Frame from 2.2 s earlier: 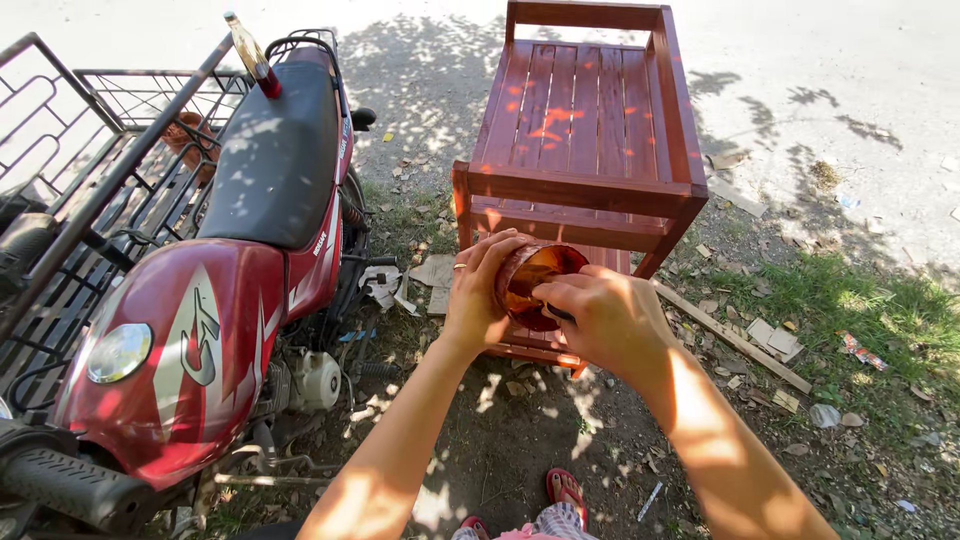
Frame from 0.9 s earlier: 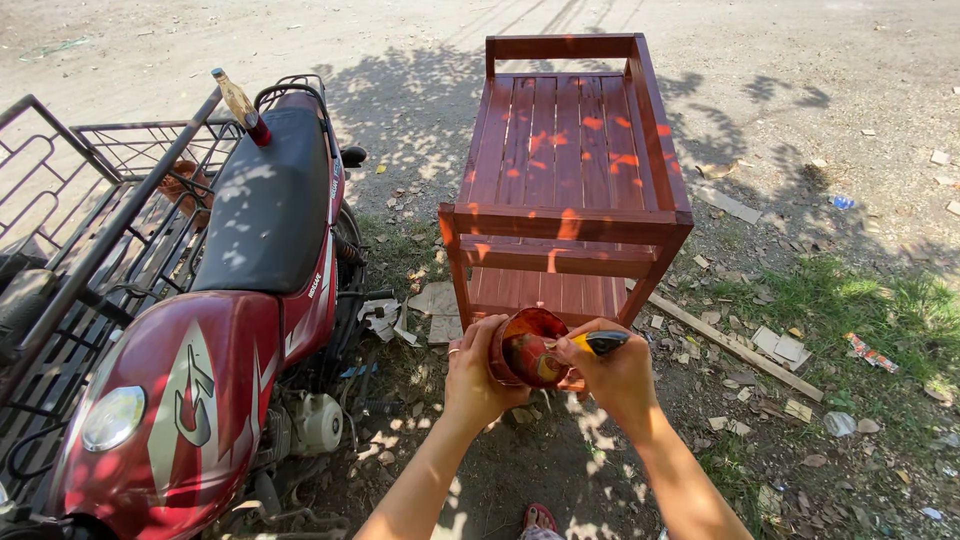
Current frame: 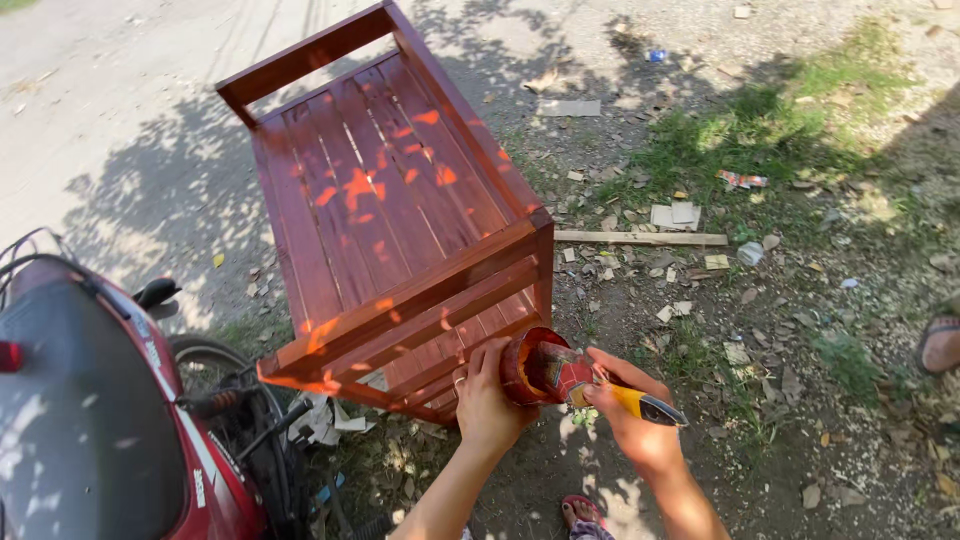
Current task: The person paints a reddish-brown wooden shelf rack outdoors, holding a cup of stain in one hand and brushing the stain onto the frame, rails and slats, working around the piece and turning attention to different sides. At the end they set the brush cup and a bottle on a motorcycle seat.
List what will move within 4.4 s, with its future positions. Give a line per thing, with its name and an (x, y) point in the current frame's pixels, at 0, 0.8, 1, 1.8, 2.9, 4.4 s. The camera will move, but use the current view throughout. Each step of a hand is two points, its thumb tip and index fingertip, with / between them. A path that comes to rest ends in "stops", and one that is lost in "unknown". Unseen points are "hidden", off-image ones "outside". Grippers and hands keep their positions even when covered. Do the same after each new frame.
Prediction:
stained plastic cup: (534, 366) (425, 410) (415, 416) (417, 421) (394, 421) (384, 422)
paintbrush with yellow and black handle: (607, 391) (536, 347) (494, 372) (533, 334) (478, 372) (531, 338)
left hand: (537, 408)/(508, 342) (431, 447)/(413, 380) (422, 452)/(399, 384) (422, 459)/(401, 391) (406, 457)/(376, 394) (399, 457)/(359, 389)
right hand: (595, 387)/(602, 348) (522, 334)/(553, 316) (486, 358)/(520, 339) (525, 314)/(558, 298) (466, 355)/(499, 335) (518, 313)/(544, 295)

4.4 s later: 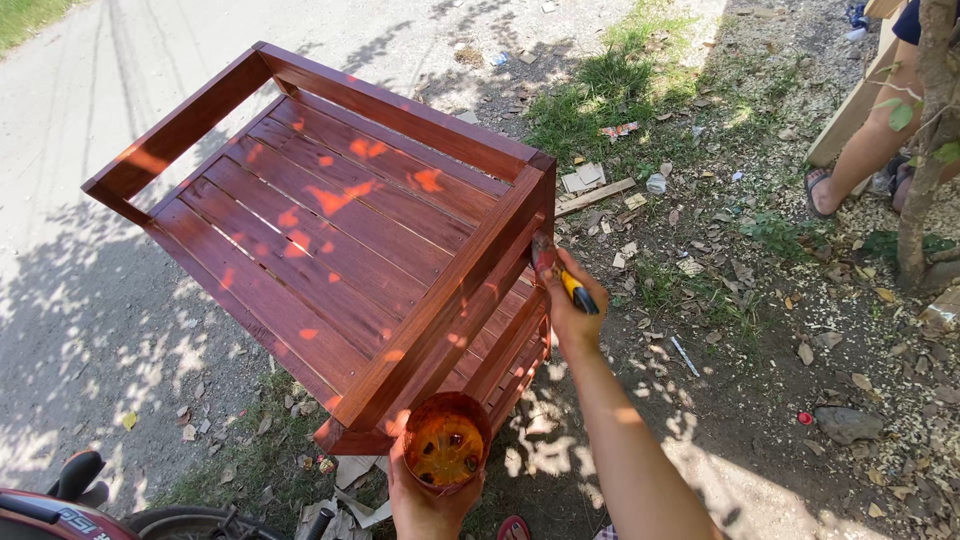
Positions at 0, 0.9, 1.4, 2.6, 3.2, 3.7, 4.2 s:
stained plastic cup: (446, 442) (362, 519) (377, 502) (375, 500) (384, 491) (389, 485) (396, 483)
paintbrush with yellow and black handle: (562, 276) (472, 409) (548, 332) (549, 345) (523, 356) (526, 367) (506, 392)
left hand: (478, 470)/(403, 422) (404, 536)/(333, 511) (417, 523)/(351, 494) (415, 520)/(350, 490) (425, 507)/(361, 479) (429, 506)/(363, 475) (437, 504)/(376, 474)
right hand: (541, 257)/(555, 231) (449, 419)/(443, 385) (536, 309)/(545, 289) (531, 309)/(536, 304) (499, 331)/(505, 320) (520, 337)/(527, 326) (490, 355)/(495, 337)

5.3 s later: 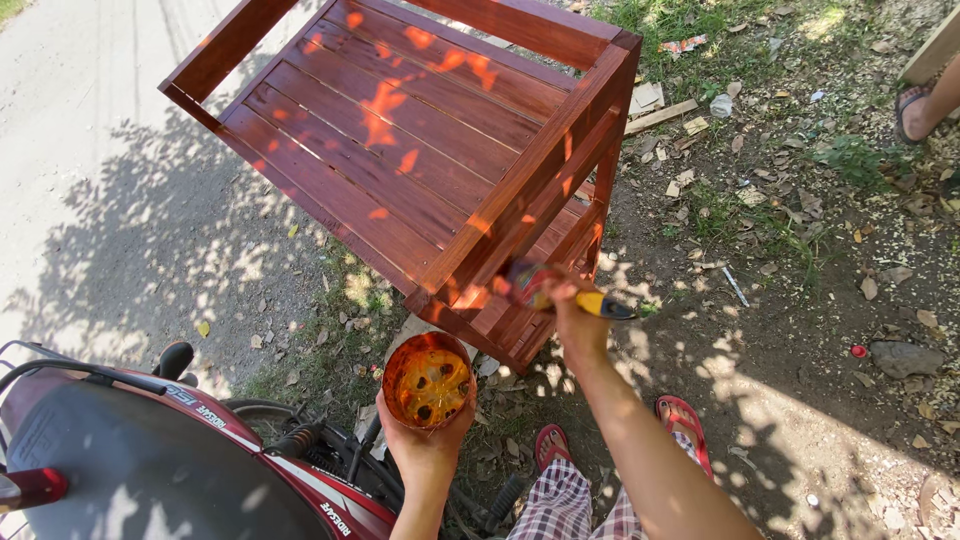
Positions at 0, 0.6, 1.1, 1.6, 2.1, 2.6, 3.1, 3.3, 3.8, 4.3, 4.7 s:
stained plastic cup: (427, 381) (405, 381) (418, 380) (410, 378) (410, 377) (419, 373) (450, 386) (450, 387) (485, 364) (509, 345) (524, 391)
paintbrush with yellow and black handle: (567, 295) (525, 337) (537, 330) (538, 326) (541, 320) (529, 352) (619, 246) (547, 323) (662, 157) (635, 170) (569, 201)
left hand: (471, 398)/(407, 373) (448, 396)/(385, 376) (463, 394)/(399, 371) (454, 392)/(389, 376) (454, 390)/(388, 374) (462, 390)/(396, 368) (490, 406)/(431, 377) (491, 406)/(434, 378) (523, 380)/(455, 355) (551, 331)/(486, 345) (568, 366)/(507, 404)
right hand: (539, 277)/(545, 258) (502, 313)/(506, 294) (525, 296)/(526, 290) (512, 308)/(512, 299) (522, 299)/(520, 299) (519, 319)/(517, 320) (616, 213)/(613, 223) (533, 289)/(533, 282) (653, 131)/(671, 118) (611, 147)/(609, 149) (542, 178)/(536, 183)

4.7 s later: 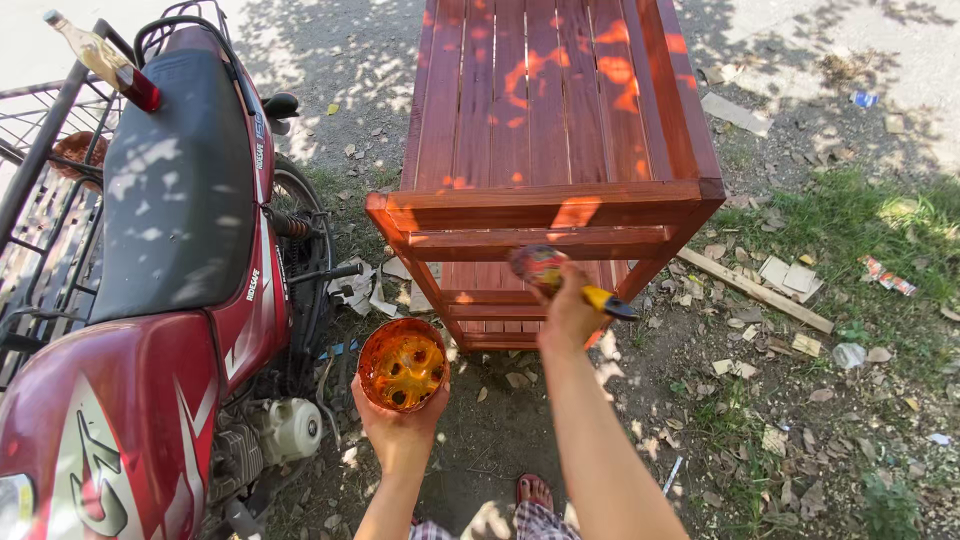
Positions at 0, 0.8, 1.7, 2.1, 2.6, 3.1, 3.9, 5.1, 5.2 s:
stained plastic cup: (403, 364) (441, 374) (482, 374) (474, 332) (482, 289) (495, 324) (479, 362) (421, 359) (406, 363)
paintbrush with yellow and black handle: (573, 287) (575, 322) (508, 384) (478, 357) (494, 347) (495, 352) (564, 369) (485, 317) (445, 316)
left hand: (446, 383)/(386, 359) (468, 402)/(408, 362) (496, 391)/(440, 339) (483, 357)/(438, 295) (472, 305)/(460, 269) (496, 344)/(460, 282) (496, 404)/(452, 341) (443, 381)/(392, 352) (432, 382)/(385, 353)
right hand: (570, 250)/(568, 250) (571, 293)/(564, 294) (497, 399)/(489, 352) (479, 371)/(461, 352) (497, 356)/(484, 340) (496, 368)/(476, 334) (561, 376)/(557, 345) (477, 293)/(510, 273) (440, 299)/(469, 279)

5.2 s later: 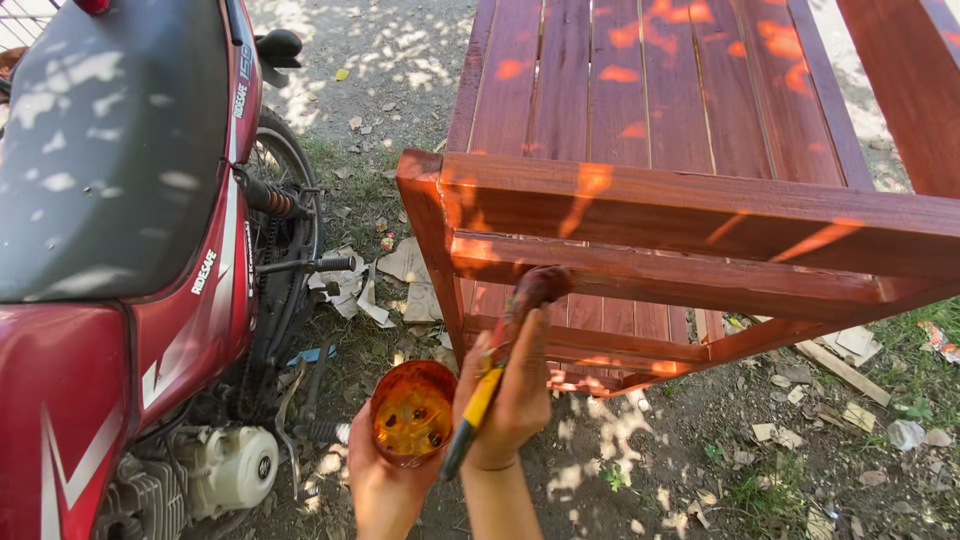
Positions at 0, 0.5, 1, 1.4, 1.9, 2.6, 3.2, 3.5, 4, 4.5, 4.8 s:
stained plastic cup: (414, 413) (458, 399) (444, 406) (450, 406) (527, 404) (387, 403) (366, 387) (373, 379) (367, 372) (376, 359) (368, 360)
paintbrush with yellow and black handle: (498, 366) (654, 397) (642, 396) (563, 399) (898, 454) (510, 369) (459, 363) (498, 336) (482, 347) (489, 344) (504, 338)
left hand: (448, 443)/(386, 393) (482, 433)/(429, 376) (470, 442)/(411, 386) (477, 444)/(422, 384) (551, 448)/(499, 372) (421, 435)/(353, 390) (399, 419)/(322, 375) (404, 410)/(329, 369) (402, 398)/(321, 360) (409, 392)/(327, 351) (401, 394)/(320, 354)
right hand: (490, 337)/(545, 314) (622, 371)/(658, 336) (635, 360)/(683, 344) (543, 372)/(565, 343) (869, 404)/(936, 406) (496, 339)/(545, 312) (455, 348)/(452, 316) (461, 329)/(450, 308) (478, 326)/(457, 306) (485, 328)/(460, 307) (495, 315)/(473, 304)

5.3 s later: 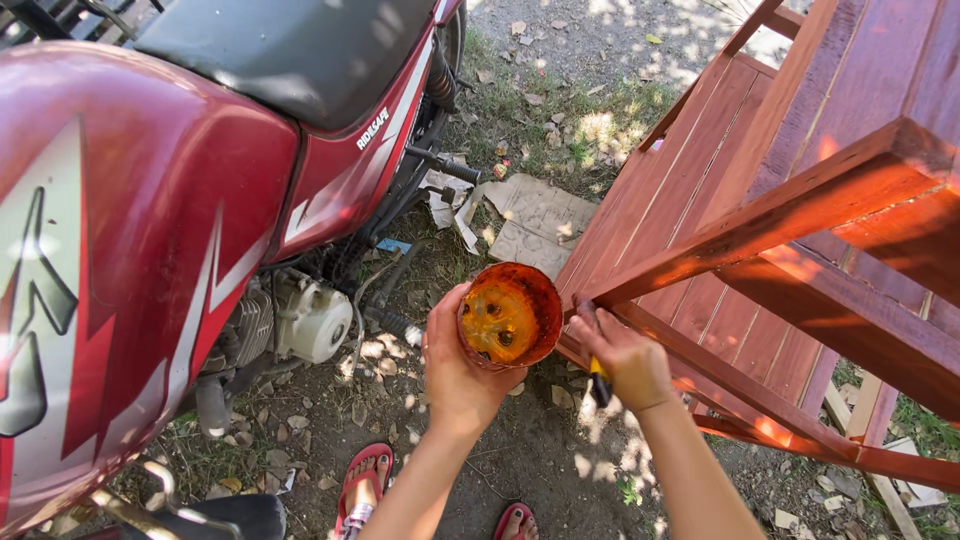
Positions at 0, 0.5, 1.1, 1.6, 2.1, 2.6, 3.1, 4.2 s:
stained plastic cup: (509, 316) (570, 300) (577, 308) (554, 315) (533, 309) (533, 323) (610, 364) (792, 505)
paintbrush with yellow and black handle: (593, 351) (930, 352) (845, 387) (810, 396) (756, 365) (758, 355) outside outside
left hand: (526, 362)/(470, 288) (592, 347)/(525, 266) (600, 357)/(534, 275) (577, 360)/(511, 282) (575, 362)/(512, 285) (573, 377)/(520, 300) (647, 425)/(596, 335) outside/(771, 438)
right hand: (599, 341)/(575, 318) (892, 272)/(947, 230) (813, 359)/(849, 337) (776, 367)/(823, 339) (781, 321)/(787, 305) (786, 302)/(823, 294) outside outside

